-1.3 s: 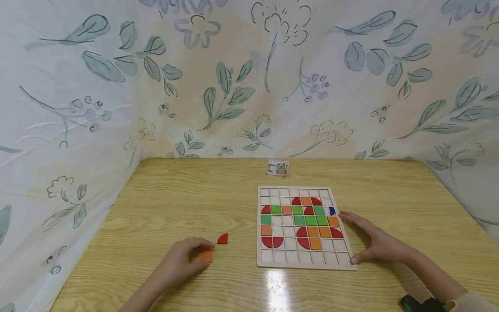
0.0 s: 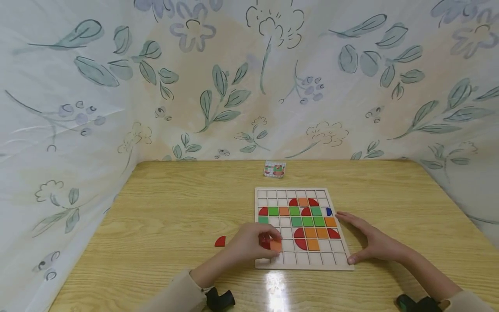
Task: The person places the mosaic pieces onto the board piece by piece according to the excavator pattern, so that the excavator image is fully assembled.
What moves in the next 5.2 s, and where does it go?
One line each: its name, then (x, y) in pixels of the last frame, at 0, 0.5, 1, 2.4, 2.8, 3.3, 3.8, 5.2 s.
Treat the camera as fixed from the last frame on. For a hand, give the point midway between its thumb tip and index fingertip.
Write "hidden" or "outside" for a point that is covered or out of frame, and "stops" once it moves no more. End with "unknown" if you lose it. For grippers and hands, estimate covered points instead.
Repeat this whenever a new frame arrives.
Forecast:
orange square mosaic tile: (276, 246) (314, 245) (323, 243) stops
red quarter-circle mosaic tile: (221, 242) (221, 242) (221, 242) (221, 242) (217, 242) (222, 239) (223, 240) (296, 234)
left hand: (282, 249) (322, 247) (330, 246) (238, 247) (224, 250) (230, 242) (227, 244) (299, 238)

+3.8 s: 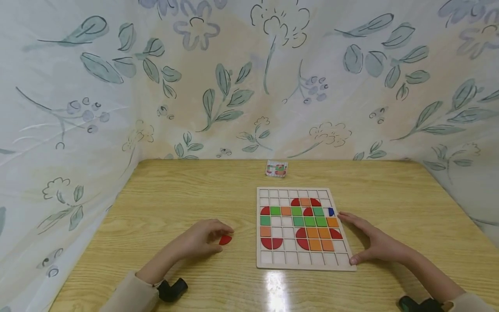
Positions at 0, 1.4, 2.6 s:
red quarter-circle mosaic tile: (225, 240) (299, 235) (340, 244)
left hand: (230, 243) (301, 239) (347, 249)

